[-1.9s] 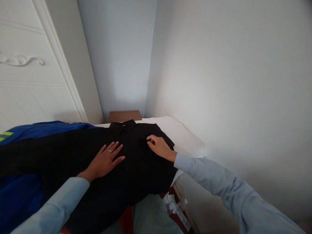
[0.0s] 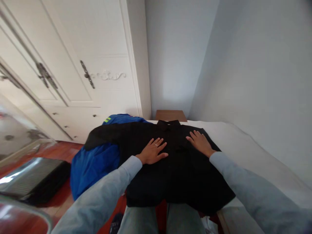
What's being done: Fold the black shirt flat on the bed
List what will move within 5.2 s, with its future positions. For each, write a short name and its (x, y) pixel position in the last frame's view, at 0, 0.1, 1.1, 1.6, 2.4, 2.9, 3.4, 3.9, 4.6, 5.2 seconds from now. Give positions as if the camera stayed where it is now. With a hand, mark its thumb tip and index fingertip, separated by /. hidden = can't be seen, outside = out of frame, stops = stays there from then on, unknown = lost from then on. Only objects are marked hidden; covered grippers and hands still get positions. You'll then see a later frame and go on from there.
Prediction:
black collared shirt: (171, 166) (171, 166) (168, 161) (168, 162) (159, 164) (147, 160) (152, 160) (159, 164) (160, 164) (160, 166)
left hand: (168, 154)/(167, 144) (166, 150)/(166, 143) (98, 119)/(95, 121) (144, 134)/(145, 124) (127, 155)/(132, 147) (122, 152)/(129, 149) (138, 151)/(141, 146) (147, 161)/(145, 151) (136, 161)/(139, 156) (138, 158)/(138, 150)

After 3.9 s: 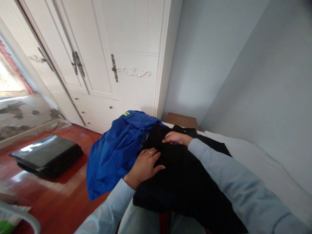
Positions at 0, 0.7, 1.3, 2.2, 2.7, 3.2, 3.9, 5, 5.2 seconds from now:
black collared shirt: (178, 172) (178, 172) (178, 174) (180, 177) (180, 173) (177, 172) (172, 170) (173, 170) (179, 168)
left hand: (162, 165)/(161, 154) (152, 163)/(156, 159) (154, 160)/(154, 151) (161, 140)/(157, 137) (169, 151)/(167, 141) stops
right hand: (161, 142)/(166, 141) (164, 131)/(167, 132) (156, 151)/(155, 142) (167, 167)/(163, 166) (179, 142)/(171, 134) (181, 147)/(171, 140) (153, 129)/(152, 125) (151, 134)/(150, 132) (157, 134)/(155, 130)

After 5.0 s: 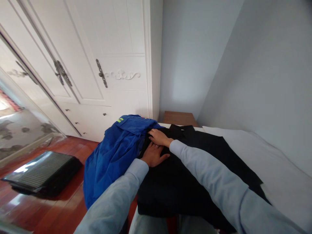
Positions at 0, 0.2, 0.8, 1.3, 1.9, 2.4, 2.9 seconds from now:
black collared shirt: (175, 172) (182, 169) (182, 169) (182, 169) (182, 169) (182, 169) (184, 167)
left hand: (169, 155)/(166, 146) (169, 155)/(166, 143) (172, 142)/(166, 141) (173, 138)/(169, 132) (164, 127)/(164, 125) (139, 198)/(137, 192) (150, 206)/(146, 198)
right hand: (149, 138)/(148, 135) (155, 136)/(152, 133) (183, 132)/(186, 126) (185, 129)/(188, 125) (193, 127)/(193, 121) (283, 223)/(279, 215) (236, 229)/(234, 218)

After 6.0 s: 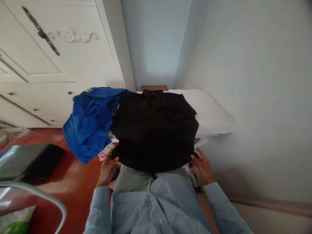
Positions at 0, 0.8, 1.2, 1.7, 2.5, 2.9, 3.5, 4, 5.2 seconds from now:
black collared shirt: (154, 129) (154, 132) (155, 135) (155, 130) (156, 113) (156, 122) (156, 123) (155, 119) (155, 119)
left hand: (118, 158)/(115, 150) (88, 165)/(80, 161) (69, 165)/(67, 168) (70, 141)/(68, 143) (114, 66)/(112, 73) (125, 92)/(124, 89) (124, 94)/(120, 90) (129, 96)/(128, 89) (147, 99)/(147, 94)
right hand: (191, 155)/(194, 148) (231, 162)/(227, 156) (255, 165)/(244, 159) (245, 132)/(239, 132) (193, 71)/(192, 74) (179, 90)/(180, 91) (181, 92)/(183, 91) (180, 91)/(181, 89) (144, 98)/(145, 94)

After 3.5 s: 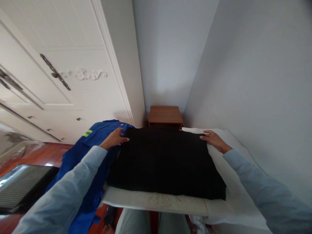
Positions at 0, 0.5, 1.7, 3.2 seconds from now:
black collared shirt: (165, 164) (164, 157) stops
left hand: (129, 139)/(125, 130) (133, 145)/(134, 134) (156, 141)/(157, 133) (132, 132)/(132, 131)
right hand: (200, 136)/(202, 132) (200, 137)/(201, 132) (152, 143)/(155, 133) (168, 139)/(169, 131)

